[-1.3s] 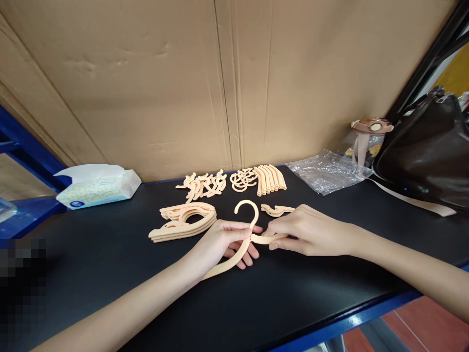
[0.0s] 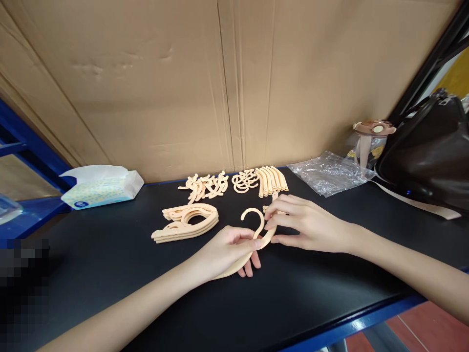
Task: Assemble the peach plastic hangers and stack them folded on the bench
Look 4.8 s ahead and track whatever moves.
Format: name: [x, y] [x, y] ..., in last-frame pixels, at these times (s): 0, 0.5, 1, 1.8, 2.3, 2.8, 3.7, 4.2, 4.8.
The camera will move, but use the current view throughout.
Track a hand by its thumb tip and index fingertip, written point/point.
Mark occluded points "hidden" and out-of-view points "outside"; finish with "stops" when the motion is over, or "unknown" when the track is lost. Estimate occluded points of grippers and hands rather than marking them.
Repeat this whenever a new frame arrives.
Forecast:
peach folding hanger body with hook: [256, 242] [260, 238] [260, 237] [264, 236] [272, 243] [276, 247] [274, 240] [274, 239] [274, 236]
left hand: [270, 241]/[266, 255] [272, 245]/[267, 253] [271, 246]/[266, 255] [264, 254]/[257, 251] [266, 261]/[263, 256] [260, 256]/[266, 257] [250, 246]/[261, 239] [248, 243]/[255, 246] [254, 241]/[257, 244]
right hand: [274, 240]/[272, 235] [271, 233]/[265, 230] [271, 238]/[256, 231] [269, 240]/[265, 234] [268, 234]/[272, 233] [272, 231]/[274, 235] [274, 226]/[275, 229] [275, 226]/[278, 228] [273, 217]/[275, 221]

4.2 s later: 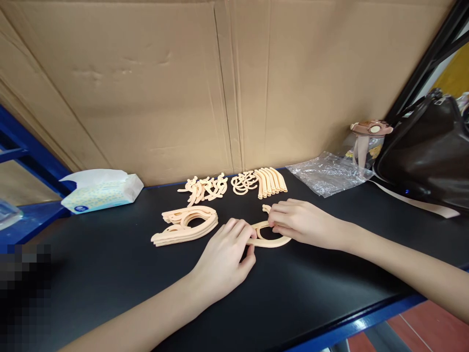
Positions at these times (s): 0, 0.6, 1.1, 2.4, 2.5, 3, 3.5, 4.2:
peach folding hanger body with hook: [273, 240] [274, 237] [274, 234] [273, 238] [271, 238] [280, 232] stops
peach hanger arm extension: hidden hidden [278, 212] [276, 232] [274, 234] [280, 250] [272, 261] [258, 249]
left hand: [247, 245]/[254, 247] [253, 243]/[257, 245] [252, 243]/[258, 242] [263, 255]/[270, 234] [262, 258]/[274, 240] [264, 257]/[274, 229] [266, 257]/[273, 236] [256, 247]/[276, 217]
right hand: [274, 227]/[277, 229] [272, 218]/[274, 222] [274, 211]/[276, 211] [280, 236]/[280, 237] [280, 242]/[281, 240] [269, 239]/[270, 240] [271, 247]/[265, 244] [274, 245]/[268, 229]

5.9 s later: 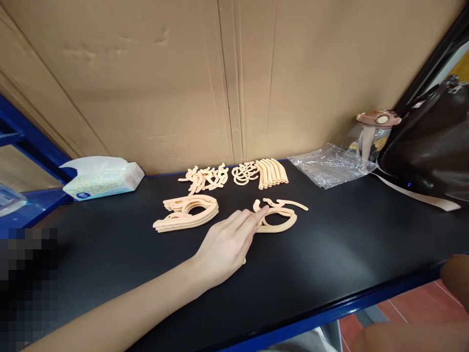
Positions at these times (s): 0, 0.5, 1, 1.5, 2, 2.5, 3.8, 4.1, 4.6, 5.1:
peach folding hanger body with hook: [277, 221] [260, 220] [256, 222] [256, 222] [259, 218] [267, 211] [274, 202] [273, 197] stops
peach hanger arm extension: [252, 224] [245, 212] [234, 227] [235, 231] [234, 231] [235, 230] [237, 228] [237, 229] [240, 233] [241, 232]
left hand: [252, 229]/[271, 211] [249, 215]/[256, 206] [239, 228]/[241, 220] [239, 231]/[241, 226] [237, 230]/[239, 226] [237, 229]/[237, 226] [238, 232]/[233, 237] [239, 232]/[233, 238] [248, 237]/[236, 239] [251, 237]/[238, 238]

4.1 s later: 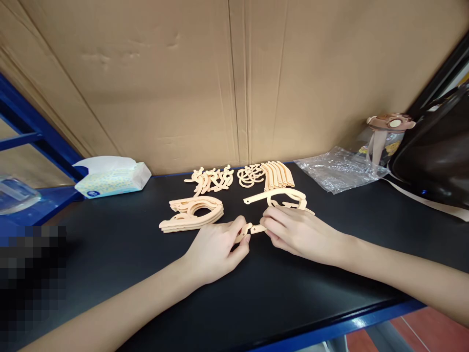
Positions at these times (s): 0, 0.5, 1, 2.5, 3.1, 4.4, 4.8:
left hand: [244, 235]/[238, 242] [254, 241]/[241, 243] [257, 242]/[243, 242] [252, 238]/[241, 244] [255, 244]/[243, 246] [256, 242]/[240, 245] [254, 239]/[242, 242]
right hand: [270, 228]/[270, 231] [266, 233]/[270, 236] [264, 238]/[270, 237] [264, 237]/[266, 234] [263, 239]/[262, 234] stops

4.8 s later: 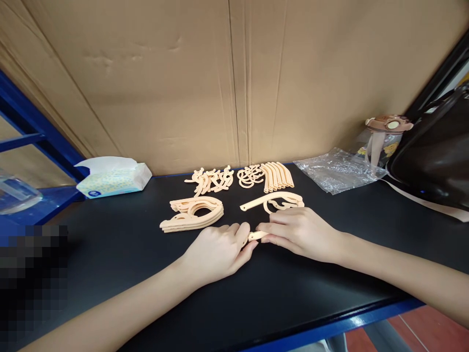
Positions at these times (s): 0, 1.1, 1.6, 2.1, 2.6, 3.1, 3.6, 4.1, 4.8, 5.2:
peach folding hanger body with hook: [279, 202] [279, 207] [277, 206] [265, 210] [271, 210] [275, 227] [278, 225] [280, 220] [271, 213] [274, 219]
peach hanger arm extension: [245, 241] [245, 241] [246, 242] [242, 248] [243, 254] [245, 259] [245, 232] [246, 210] hidden hidden
left hand: [254, 239]/[242, 242] [254, 243]/[241, 241] [255, 242]/[242, 245] [253, 243]/[241, 249] [256, 249]/[242, 252] [259, 262]/[243, 260] [252, 250]/[257, 253] [240, 235]/[258, 237] [252, 246]/[267, 233] [248, 239]/[256, 226]
right hand: [265, 239]/[259, 231] [265, 239]/[259, 235] [264, 240]/[261, 235] [264, 237]/[263, 226] [266, 217]/[264, 210] [265, 220]/[256, 202] [267, 211]/[261, 189] [272, 201]/[267, 184] [269, 207]/[261, 191] [268, 209]/[259, 198]

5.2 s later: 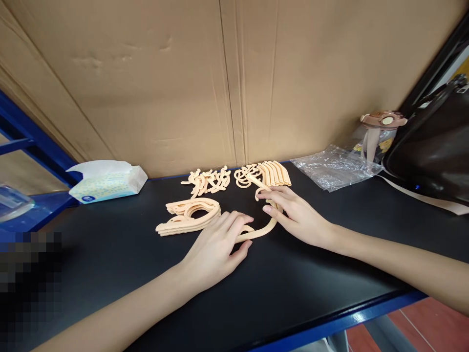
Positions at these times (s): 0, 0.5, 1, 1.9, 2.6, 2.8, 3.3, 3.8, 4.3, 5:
peach folding hanger body with hook: [271, 219] [262, 226] [257, 229] [250, 230] [249, 229] [249, 228] [249, 229] [252, 227] [251, 223] [249, 221]
peach hanger arm extension: [270, 201] [270, 201] [270, 201] [270, 201] [280, 205] [279, 204] [278, 210] [277, 207] [275, 207] [275, 210]
left hand: [246, 239]/[254, 226] [244, 232]/[246, 227] [246, 231]/[248, 229] [239, 232]/[251, 237] [251, 241]/[257, 231] [255, 247]/[261, 238] [254, 251]/[265, 237] [253, 245]/[253, 246] [248, 235]/[249, 241] [246, 231]/[247, 236]
right hand: [265, 209]/[256, 198] [263, 216]/[254, 216] [262, 226]/[256, 226] [263, 231]/[260, 229] [271, 207]/[276, 209] [275, 205]/[282, 206] [279, 209]/[282, 212] [278, 207]/[280, 211] [276, 210]/[278, 215] [268, 217]/[280, 220]

